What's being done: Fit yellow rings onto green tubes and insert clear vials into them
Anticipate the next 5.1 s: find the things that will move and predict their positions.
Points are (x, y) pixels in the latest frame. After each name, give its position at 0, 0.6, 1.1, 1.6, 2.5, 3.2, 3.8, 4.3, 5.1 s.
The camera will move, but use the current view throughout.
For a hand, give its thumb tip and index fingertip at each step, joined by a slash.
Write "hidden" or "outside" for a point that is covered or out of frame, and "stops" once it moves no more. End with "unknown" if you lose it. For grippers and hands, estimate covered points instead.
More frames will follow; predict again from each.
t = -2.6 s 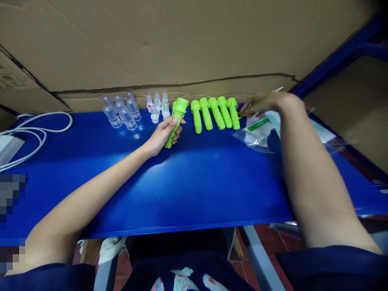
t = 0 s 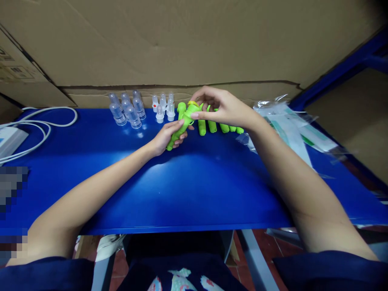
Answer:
green plastic tube: (182, 127) (179, 138) (178, 136) (178, 137) (174, 138) (171, 138) (170, 138) stops
yellow ring: (193, 104) (187, 113) (186, 112) (186, 114) (187, 118) (184, 120) (183, 119) (181, 118) (179, 118)
left hand: (187, 118)/(191, 130) (196, 122)/(188, 110) (196, 119)/(183, 111) (196, 122)/(181, 115) (187, 114)/(181, 118) (184, 111)/(182, 119) (180, 106)/(184, 114) (179, 110)/(178, 114) (176, 112)/(177, 113)
right hand: (189, 119)/(190, 106) (187, 125)/(185, 113) (182, 122)/(185, 112) unknown

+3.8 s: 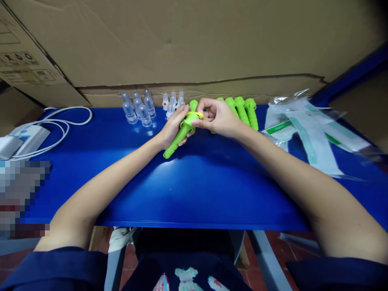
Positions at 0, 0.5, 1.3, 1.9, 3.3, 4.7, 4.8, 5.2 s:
green plastic tube: (181, 135) (179, 136) (179, 136) (179, 136) (174, 135) (181, 129) (185, 127) (189, 123)
yellow ring: (198, 115) (196, 114) (193, 114) (192, 114) (186, 115) (187, 108) (188, 107) (191, 105)
left hand: (192, 103)/(196, 111) (190, 107)/(189, 112) (187, 110)/(188, 110) (187, 110)/(185, 113) (179, 112)/(185, 113) (182, 104)/(176, 110) (185, 104)/(177, 109) (195, 114)/(188, 103)
right hand: (189, 130)/(199, 117) (187, 127)/(198, 117) (187, 124)/(196, 116) (185, 123)/(196, 118) (189, 127)/(193, 120) (183, 128)/(188, 110) (182, 128)/(189, 107) (190, 122)/(196, 105)

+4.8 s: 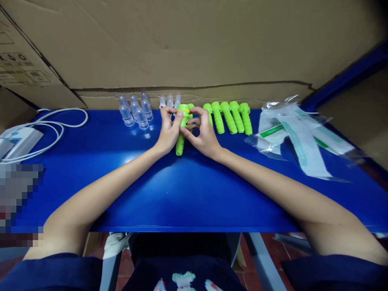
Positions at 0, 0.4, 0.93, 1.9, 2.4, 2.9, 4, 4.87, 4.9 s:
green plastic tube: (182, 130) (185, 127) (185, 130) (185, 129) (185, 129) (185, 128) (195, 119) (193, 124) (194, 124)
left hand: (182, 108)/(174, 113) (191, 118)/(184, 107) (187, 117)/(181, 114) (186, 117)/(181, 116) (187, 115)/(181, 116) (185, 118)/(180, 116) (185, 114)/(178, 107) (182, 116)/(179, 118) (182, 116)/(179, 118)
right hand: (179, 131)/(186, 111) (187, 125)/(193, 109) (186, 127)/(190, 112) (185, 127)/(188, 110) (185, 128)/(190, 114) (187, 130)/(190, 114) (187, 122)/(188, 114) (186, 128)/(188, 111) (186, 128)/(188, 112)

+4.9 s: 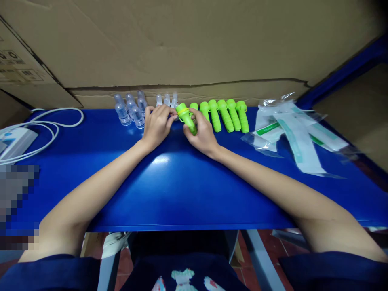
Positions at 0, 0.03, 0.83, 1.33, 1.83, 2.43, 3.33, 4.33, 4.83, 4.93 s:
left hand: (179, 115)/(175, 117) (179, 115)/(176, 117) (180, 116)/(178, 121) (182, 115)/(178, 117) (185, 121)/(177, 121) (176, 113)/(173, 114) (184, 122)/(181, 123) (179, 117)/(177, 118) stops

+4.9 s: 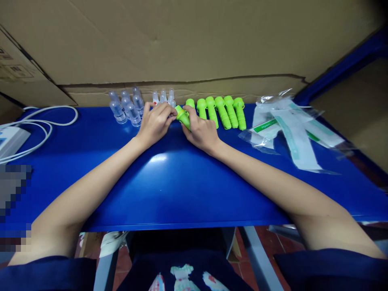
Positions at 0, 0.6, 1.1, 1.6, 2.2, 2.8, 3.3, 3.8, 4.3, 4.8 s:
yellow ring: (181, 114) (179, 116) (180, 116) (182, 115) (181, 117) (181, 122) (182, 124) (183, 125) (182, 121) (183, 120)
left hand: (174, 116)/(175, 117) (174, 120)/(173, 120) (172, 116)/(171, 117) (175, 116)/(173, 118) (181, 125)/(182, 112) (181, 129)/(179, 117) (182, 130)/(178, 122) (183, 130)/(180, 122) (183, 129)/(180, 118) (184, 127)/(181, 117)
right hand: (184, 123)/(181, 107) (184, 125)/(181, 109) (182, 126)/(183, 111) (182, 124)/(184, 111) (188, 119)/(183, 113) (189, 121)/(181, 112) (190, 124)/(179, 111) (189, 123)/(178, 115) stops

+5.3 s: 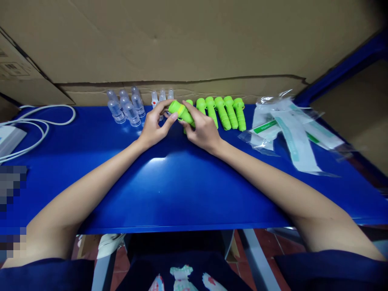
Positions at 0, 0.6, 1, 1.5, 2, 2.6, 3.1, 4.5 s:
green plastic tube: (186, 117) (186, 119) (186, 126) (185, 130) (187, 128) (188, 131) (191, 133) (192, 135)
yellow ring: (180, 111) (182, 110) (179, 110) (176, 116) (177, 116) (179, 118) (182, 121) (180, 124)
left hand: (177, 119)/(177, 101) (176, 114)/(179, 102) (173, 110)/(175, 104) (173, 109)/(174, 113) (178, 115)/(176, 117) (176, 113)/(176, 118) (183, 125)/(180, 123) (176, 122)/(179, 126)
right hand: (181, 121)/(180, 103) (181, 115)/(179, 109) (181, 113)/(174, 121) (176, 113)/(177, 121) (176, 115)/(181, 122) (174, 118)/(178, 122) (179, 118)/(183, 126) (180, 119)/(179, 127)

